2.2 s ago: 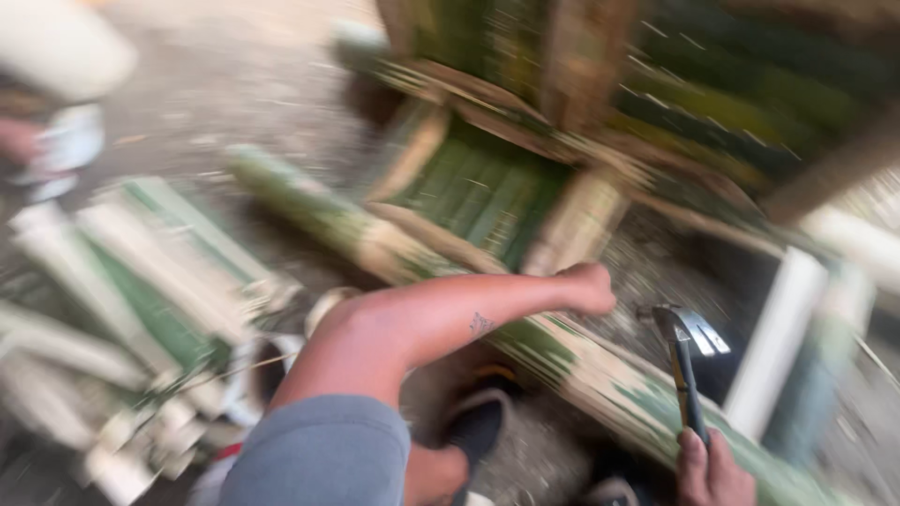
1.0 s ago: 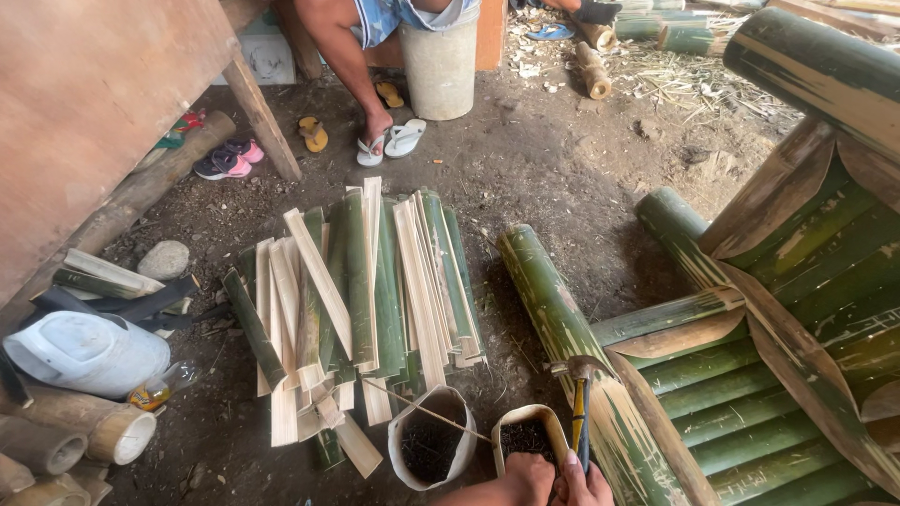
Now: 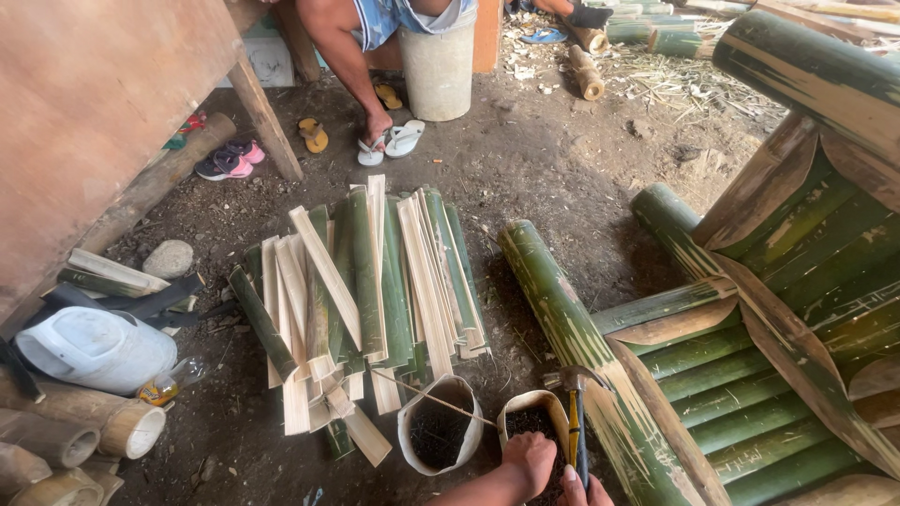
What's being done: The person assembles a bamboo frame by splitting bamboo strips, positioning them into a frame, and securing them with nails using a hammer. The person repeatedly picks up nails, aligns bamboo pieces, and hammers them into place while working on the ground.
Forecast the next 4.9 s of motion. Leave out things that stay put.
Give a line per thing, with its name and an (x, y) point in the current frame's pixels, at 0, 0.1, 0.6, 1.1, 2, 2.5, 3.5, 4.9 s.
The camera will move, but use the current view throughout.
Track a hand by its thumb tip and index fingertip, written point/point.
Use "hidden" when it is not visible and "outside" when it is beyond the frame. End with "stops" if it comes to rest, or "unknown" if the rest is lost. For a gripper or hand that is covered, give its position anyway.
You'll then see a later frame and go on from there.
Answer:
claw hammer with yellow and black handle: (577, 422) (575, 420) (565, 399) (561, 402) (559, 403) (556, 410) (556, 407) (565, 408)
small dark nail: hidden hidden hidden (520, 400) (508, 383) (513, 389) (517, 385) (530, 386)
left hand: (545, 465)/(543, 460) (549, 457)/(548, 449) (532, 395)/(536, 403) (527, 395)/(533, 403) (517, 378)/(524, 384) (523, 387)/(524, 384) (525, 385)/(528, 380) (535, 385)/(538, 383)
right hand: (567, 458)/(566, 471) (567, 459)/(563, 468) (558, 449)/(553, 460) (551, 451)/(549, 454) (550, 455)/(552, 468) (548, 461)/(555, 469) (548, 458)/(557, 466) (556, 459)/(563, 461)

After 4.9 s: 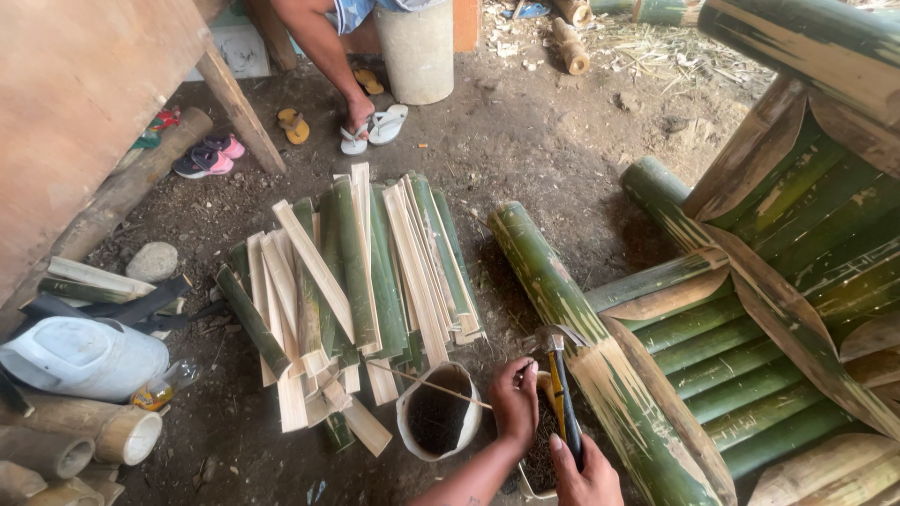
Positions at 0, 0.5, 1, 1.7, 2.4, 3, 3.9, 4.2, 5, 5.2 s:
claw hammer with yellow and black handle: (561, 387) (568, 388) (562, 386) (559, 385) (573, 374) (647, 405) outside outside outside outside
small dark nail: (526, 367) (530, 369) (526, 367) (522, 364) (531, 356) (609, 391) outside outside outside outside
left hand: (531, 366)/(533, 363) (534, 366)/(540, 365) (532, 365)/(536, 364) (526, 364)/(530, 361) (537, 358)/(546, 359) (624, 389)/(626, 395) outside outside outside outside
right hand: (554, 437)/(561, 439) (561, 440)/(564, 448) (556, 439)/(561, 443) (552, 436)/(563, 433) (561, 430)/(569, 433) (640, 446)/(643, 449) outside outside outside outside

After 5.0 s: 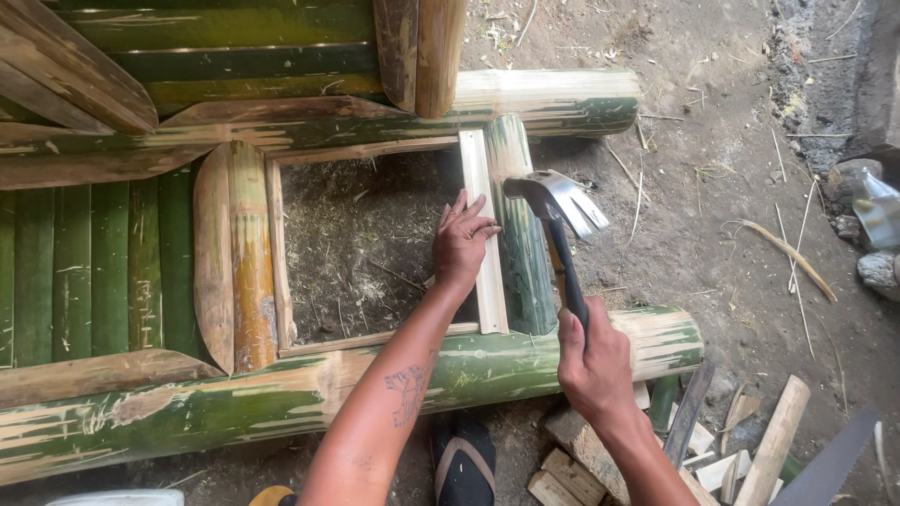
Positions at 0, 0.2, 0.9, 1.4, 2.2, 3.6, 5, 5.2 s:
claw hammer with yellow and black handle: (561, 246) (535, 253) (540, 258) (553, 235) (137, 327) outside stops
flat split bamboo strip: hidden hidden hidden hidden hidden outside (470, 268) (465, 271)
left hand: (497, 227)/(495, 230) (497, 225)/(497, 229) (509, 256)/(490, 254) (507, 256)/(484, 260) (94, 473)/(99, 462) outside (467, 232)/(463, 244) (473, 243)/(451, 213)
right hand: (560, 308)/(560, 314) (549, 304)/(554, 319) (565, 302)/(570, 306) (571, 288)/(575, 308) (172, 373)/(170, 322) outside (462, 398)/(492, 344) (457, 405)/(484, 348)

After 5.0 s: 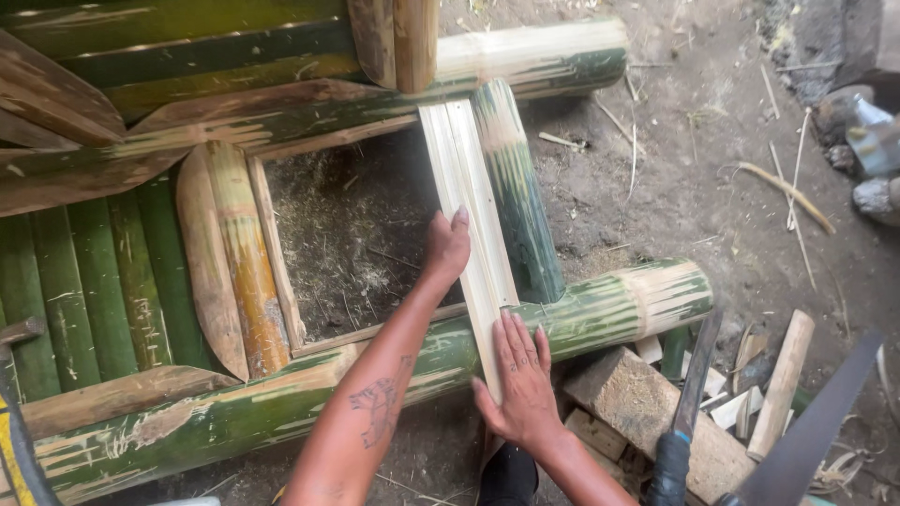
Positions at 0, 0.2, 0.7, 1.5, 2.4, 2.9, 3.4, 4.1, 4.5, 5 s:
flat split bamboo strip: (471, 246) (468, 249) (459, 248) (476, 294) (621, 415) (618, 433) (621, 422) (582, 456) (561, 442) (559, 431)
machete with dark wrapped handle: (688, 408) (688, 408) (688, 408) (688, 408) (660, 385) (663, 381) (656, 370) (687, 378) (661, 367) (629, 376)
left hand: (463, 208)/(460, 221) (471, 220)/(445, 191) (462, 329)/(495, 293) (547, 355)/(507, 320) (630, 415)/(586, 429) (571, 458)/(561, 452) (564, 446)/(558, 444) (563, 460)/(558, 461) (570, 457)/(550, 463) (567, 447)/(553, 447)
right hand: (480, 378)/(504, 321) (477, 386)/(497, 326) (476, 390)/(483, 337) (614, 441)/(678, 414) (618, 467)/(636, 456) (623, 461)/(640, 455) (622, 451)/(639, 446) (622, 476)/(634, 467) (611, 446)/(620, 450) (594, 457)/(600, 461)

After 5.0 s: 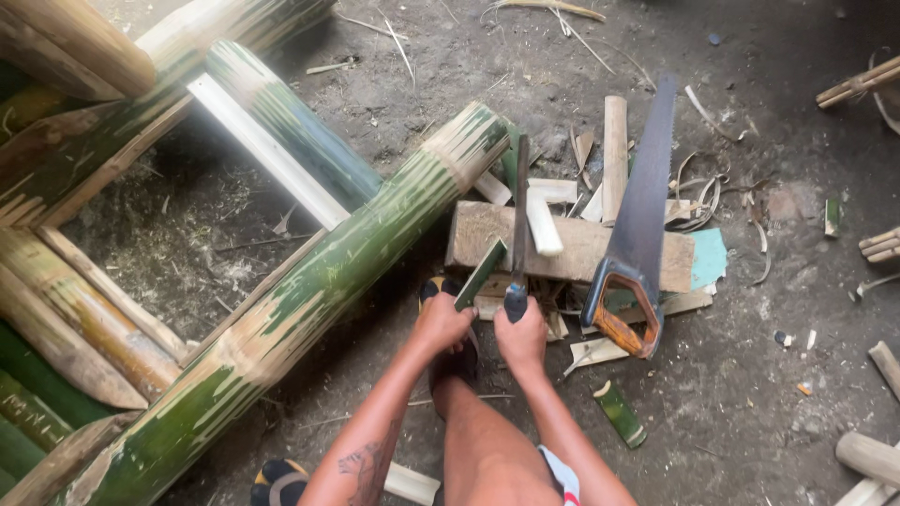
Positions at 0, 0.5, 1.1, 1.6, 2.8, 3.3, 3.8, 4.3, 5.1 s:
claw hammer with yellow and black handle: hidden outside outside outside outside outside (142, 127) (208, 88) (226, 92)
flat split bamboo strip: (457, 302) (366, 269) (263, 176) (243, 169) (243, 169) (243, 169) (243, 169) (288, 185) (294, 184)
machete with dark wrapped handle: (519, 232) (522, 177) stops
small dark nail: hidden hidden hidden hidden hidden outside (149, 272) (206, 102) (203, 105)
left hand: (473, 311)/(466, 318) (374, 231)/(369, 237) (267, 144)/(259, 160) (169, 249)/(173, 265) outside outside/(85, 496) (140, 165)/(153, 152) (207, 107)/(204, 105) (254, 126)/(232, 151)
right hand: (501, 306)/(511, 307) (453, 254)/(477, 217) (314, 225)/(315, 203) (193, 287)/(178, 269) outside (95, 478)/(103, 468) (236, 170)/(245, 181) (273, 129)/(295, 149) (287, 135)/(309, 151)

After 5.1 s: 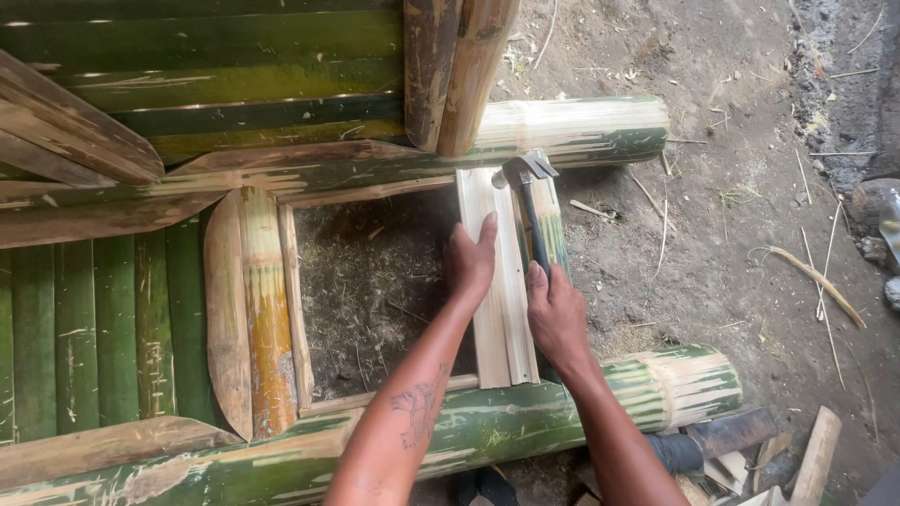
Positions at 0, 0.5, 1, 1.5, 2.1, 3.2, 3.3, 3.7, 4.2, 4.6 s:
claw hammer with yellow and black handle: (530, 215) (550, 203) (509, 209) (526, 205) (501, 217) outside outside outside outside outside
small dark nail: hidden hidden hidden hidden hidden hidden hidden hidden (95, 501) outside
left hand: (494, 214)/(454, 213) (492, 214)/(478, 231) (493, 214)/(479, 233) (498, 212)/(485, 223) (500, 213)/(479, 221) outside outside outside (106, 495)/(123, 489) outside
right hand: (536, 265)/(535, 281) (542, 267)/(535, 280) (518, 260)/(524, 269) (530, 249)/(531, 253) (516, 266)/(518, 282) outside outside (223, 490)/(266, 472) (207, 486)/(247, 454) outside/(212, 481)

